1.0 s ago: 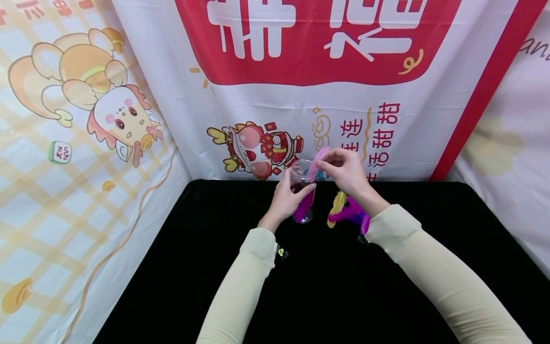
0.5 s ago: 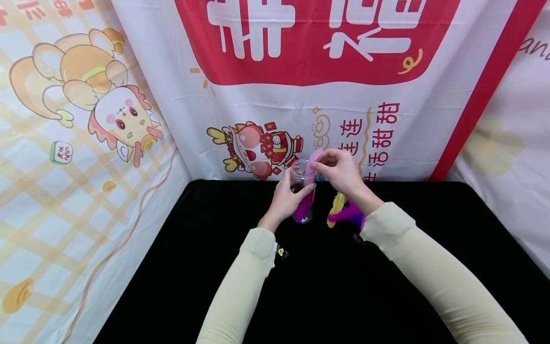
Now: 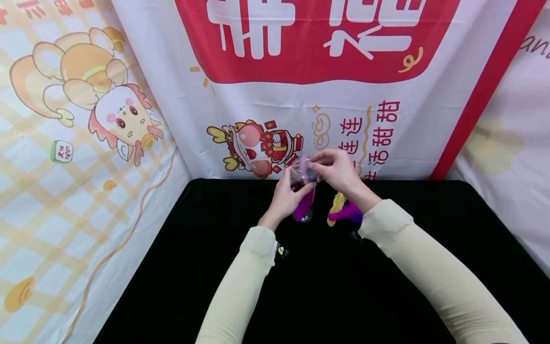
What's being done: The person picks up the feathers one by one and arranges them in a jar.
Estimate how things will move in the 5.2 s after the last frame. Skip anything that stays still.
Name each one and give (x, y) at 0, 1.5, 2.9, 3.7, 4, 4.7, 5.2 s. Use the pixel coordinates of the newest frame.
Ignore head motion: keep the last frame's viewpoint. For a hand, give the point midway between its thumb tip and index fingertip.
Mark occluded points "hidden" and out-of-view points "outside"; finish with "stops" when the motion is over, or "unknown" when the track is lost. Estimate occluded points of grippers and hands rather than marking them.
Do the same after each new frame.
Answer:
light pink feather: (305, 174) (304, 207) stops
right hand: (305, 164) (325, 173) (335, 194) (331, 208) (329, 213) (329, 218) (330, 217)

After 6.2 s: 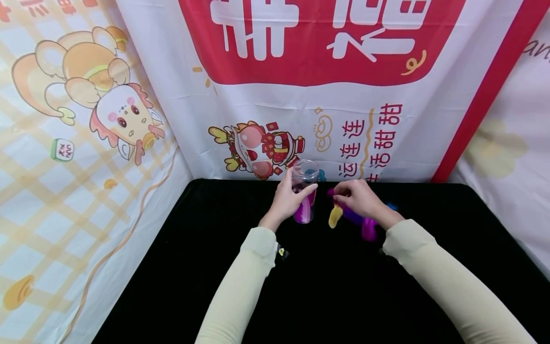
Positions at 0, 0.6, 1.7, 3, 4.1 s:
small magenta feather: (337, 199) (338, 191) (333, 176) (316, 159) (306, 160)
right hand: (328, 197) (333, 185) (329, 167) (313, 150) (305, 152)

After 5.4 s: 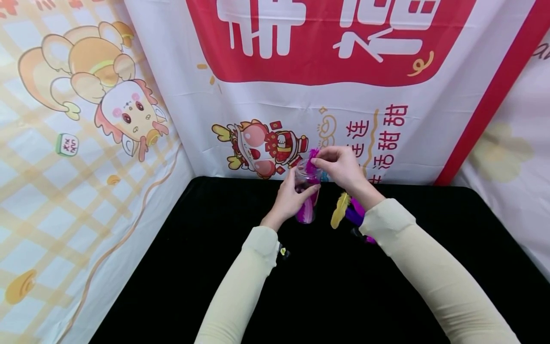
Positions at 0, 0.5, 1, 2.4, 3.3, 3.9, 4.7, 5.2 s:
small magenta feather: (311, 164) (307, 183) (310, 202) stops
broad magenta feather: (370, 239) (370, 239) (370, 239) (370, 239) (370, 239) (370, 239) (370, 239) (377, 226)
right hand: (308, 160) (307, 163) (311, 163) (340, 178) (357, 190) (363, 198) (376, 208) (376, 209)

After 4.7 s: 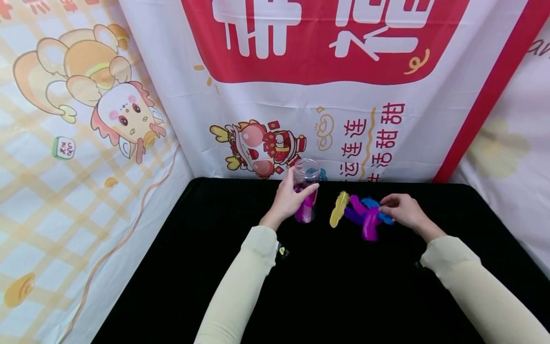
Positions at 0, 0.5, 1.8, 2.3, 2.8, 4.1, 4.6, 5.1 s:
broad magenta feather: (370, 224) (370, 223) (367, 221) (368, 210) (364, 201) (351, 183) (344, 170) (336, 160)
right hand: (375, 206) (374, 207) (366, 203) (368, 191) (366, 182) (352, 157) (345, 148) (338, 139)

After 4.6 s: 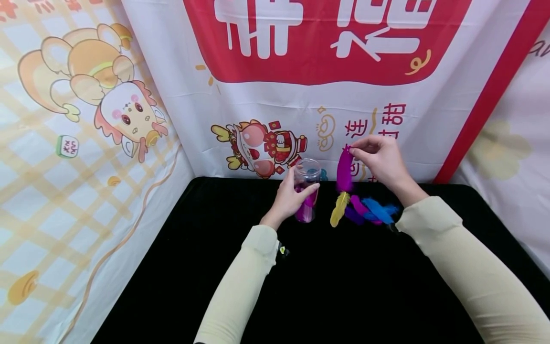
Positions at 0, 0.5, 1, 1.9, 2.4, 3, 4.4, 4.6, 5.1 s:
broad magenta feather: (345, 170) (337, 160) (329, 149) (311, 166) (309, 179) (304, 187) (306, 208) stops
right hand: (346, 149) (339, 140) (332, 129) (313, 146) (310, 162) (302, 167) (318, 162) (322, 164) (335, 169)

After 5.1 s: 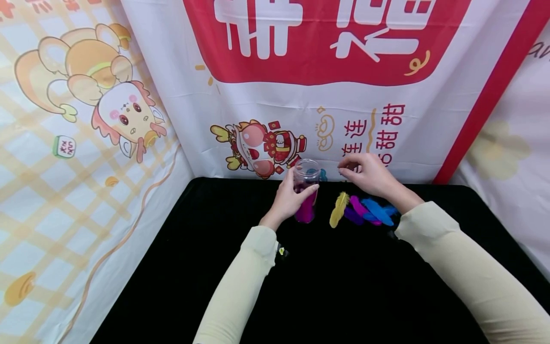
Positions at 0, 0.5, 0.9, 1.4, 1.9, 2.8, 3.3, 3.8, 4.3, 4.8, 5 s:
right hand: (334, 170) (343, 174) (348, 177) (355, 183) (361, 191) (367, 198) (366, 203) (365, 205) (366, 204) (364, 197) (363, 195)

